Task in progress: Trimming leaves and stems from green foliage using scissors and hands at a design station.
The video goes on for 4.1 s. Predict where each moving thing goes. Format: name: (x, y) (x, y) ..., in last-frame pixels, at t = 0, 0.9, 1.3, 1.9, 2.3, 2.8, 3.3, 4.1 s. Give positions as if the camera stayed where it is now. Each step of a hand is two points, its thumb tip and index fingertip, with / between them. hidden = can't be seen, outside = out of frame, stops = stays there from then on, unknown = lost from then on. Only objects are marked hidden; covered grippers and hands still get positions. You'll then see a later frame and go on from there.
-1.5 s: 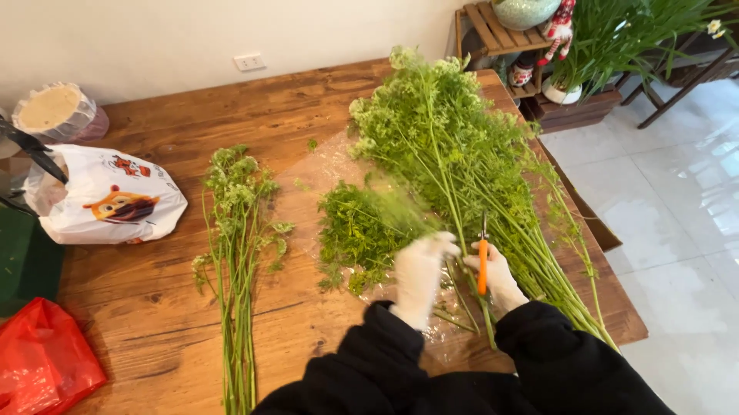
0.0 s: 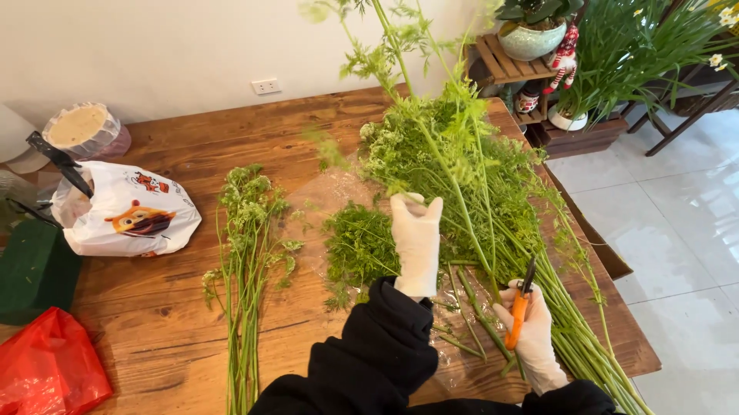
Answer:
orange-handled scissors: (520, 309) (502, 299) (499, 316) (500, 309) stops
long branching lace flower stem: (453, 184) (431, 218) (424, 227) (419, 232) (429, 259) stops
thin flower sprig: hidden hidden hidden (430, 187) (471, 188) (434, 225) (427, 193) (428, 203)
left hand: (438, 201)/(422, 198) (449, 243)/(456, 238) (440, 260)/(446, 253) (459, 271)/(469, 265) (471, 299)/(485, 286) (424, 176)/(414, 174) (422, 175)/(414, 179) (435, 186)/(427, 189)
right hand: (496, 308)/(511, 284) (495, 312)/(499, 287) (505, 336)/(498, 303) (500, 303)/(496, 281) (471, 211)/(452, 210) (438, 235)/(427, 247) (431, 184)/(421, 172) (430, 192)/(426, 191)

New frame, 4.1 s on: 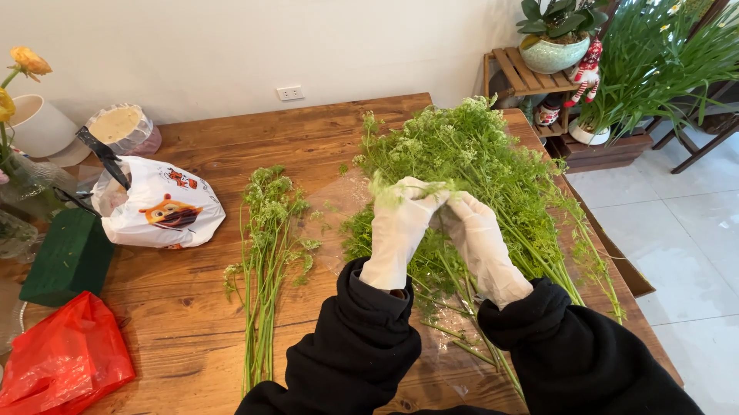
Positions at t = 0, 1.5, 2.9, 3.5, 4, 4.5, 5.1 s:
thin flower sprig: (445, 207) (216, 168) (456, 219) (461, 225) (464, 231) (474, 210) (274, 210)
left hand: (452, 190)/(444, 193) (230, 146)/(242, 152) (439, 200)/(448, 174) (443, 203)/(446, 200) (427, 227)/(424, 223) (498, 302)/(498, 284) (273, 291)/(277, 280)
right hand: (447, 197)/(442, 196) (480, 267)/(478, 273) (458, 231)/(438, 229) (466, 245)/(448, 243) (468, 247)/(456, 239) (463, 209)/(450, 205) (452, 277)/(446, 267)

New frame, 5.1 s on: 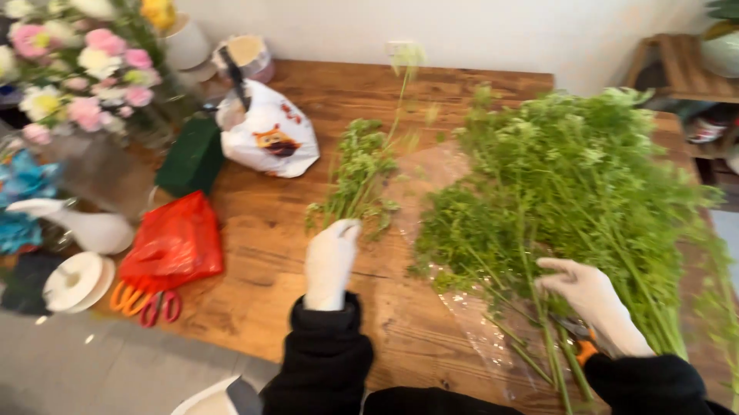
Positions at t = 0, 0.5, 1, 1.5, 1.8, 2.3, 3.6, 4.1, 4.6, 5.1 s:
orange-handled scissors: (584, 341) (596, 342) (605, 342) (597, 342) (593, 343) (619, 360) (566, 334) (549, 340) (555, 317) (583, 313)
long branching lace flower stem: (528, 248) (528, 248) (528, 248) (528, 248) (536, 255) (569, 209) (514, 230) (493, 231) (486, 225) (546, 224)
thin flower sprig: (379, 161) (256, 252) (272, 250) stops
left hand: (356, 238)/(361, 228) (255, 293)/(247, 294) (353, 268)/(354, 262) (543, 311)/(530, 298) (553, 294)/(547, 292) (594, 316)/(592, 316) (537, 273)/(544, 277) (530, 273)/(537, 277) (471, 246)/(476, 250) (475, 250)/(480, 252)
right hand: (543, 281)/(538, 269) (567, 340)/(567, 330) (584, 379)/(581, 361) (608, 366)/(613, 329) (607, 369)/(615, 326) (618, 368)/(633, 337) (563, 352)/(574, 316) (551, 354)/(557, 327) (547, 330)/(553, 304) (565, 309)/(579, 286)

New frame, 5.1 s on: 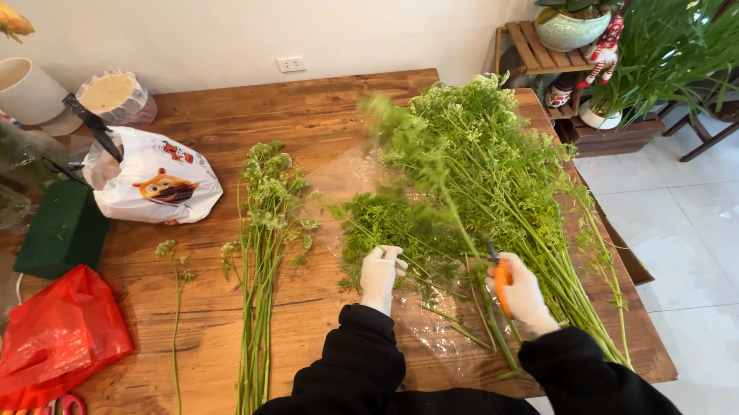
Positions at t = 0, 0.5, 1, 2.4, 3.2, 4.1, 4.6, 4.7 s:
orange-handled scissors: (500, 280) (542, 288) (535, 273) (553, 244) (522, 258) (509, 325) (495, 313) (498, 311)
long branching lace flower stem: (450, 210) (490, 184) (495, 182) (524, 170) (478, 184) (328, 164) stops
left hand: (397, 249)/(402, 250) (473, 222)/(460, 197) (500, 229)/(493, 231) (453, 253)/(441, 249) (473, 213)/(477, 205) (364, 176)/(371, 178) (366, 190)/(375, 191) (372, 193)/(381, 194)
right hand: (485, 281)/(492, 257) (513, 287)/(518, 268) (503, 270)/(511, 250) (517, 241)/(532, 223) (487, 257)/(497, 237) (502, 308)/(477, 314) (480, 288)/(464, 306) (480, 292)/(475, 306)

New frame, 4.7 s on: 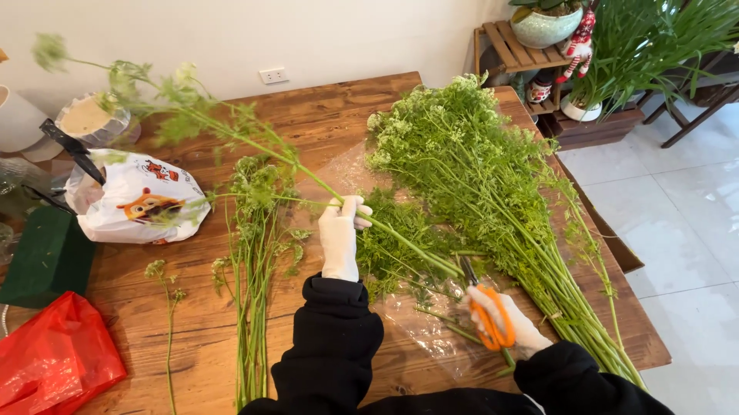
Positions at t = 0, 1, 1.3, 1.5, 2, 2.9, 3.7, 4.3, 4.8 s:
orange-handled scissors: (485, 308) (500, 303) stops
long branching lace flower stem: (309, 175) (476, 194) (451, 193) (457, 196) (458, 194) (452, 195) (489, 196) (474, 214) (462, 209)
left hand: (355, 200)/(364, 201) (441, 192)/(439, 188) (446, 205)/(453, 204) (452, 216)/(458, 223) (473, 223)/(474, 230) (419, 201)/(431, 183) (374, 197)/(359, 180) (410, 178)/(401, 163) (392, 152)/(376, 143)
right hand: (469, 290)/(466, 304) (489, 240)/(459, 243) (508, 231)/(446, 244) (472, 248)/(466, 270) (475, 236)/(467, 229) (505, 278)/(501, 306) (528, 289)/(514, 310) (519, 285)/(511, 315) (501, 279)/(491, 307)

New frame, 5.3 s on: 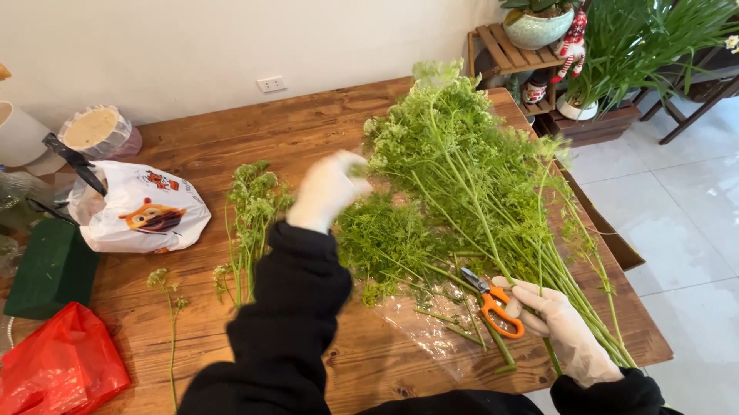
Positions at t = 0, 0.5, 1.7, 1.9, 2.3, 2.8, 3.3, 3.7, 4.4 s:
long branching lace flower stem: (476, 207) (464, 208) (511, 177) (491, 175) (518, 169) (519, 182) (473, 199) (469, 199) (486, 190)
left hand: (365, 180)/(365, 170) (464, 236)/(454, 241) (466, 248)/(452, 211) (481, 224)/(490, 226) (471, 246)/(486, 256) (416, 214)/(395, 211) (467, 200)/(476, 195) (471, 215)/(466, 215) (401, 177)/(394, 166)
right hand: (517, 286)/(493, 283) (491, 269)/(472, 269) (520, 222)/(508, 220) (502, 218)/(491, 218) (511, 202)/(506, 197) (531, 229)/(521, 231) (488, 245)/(472, 237) (483, 237)/(473, 235) (502, 224)/(488, 234)

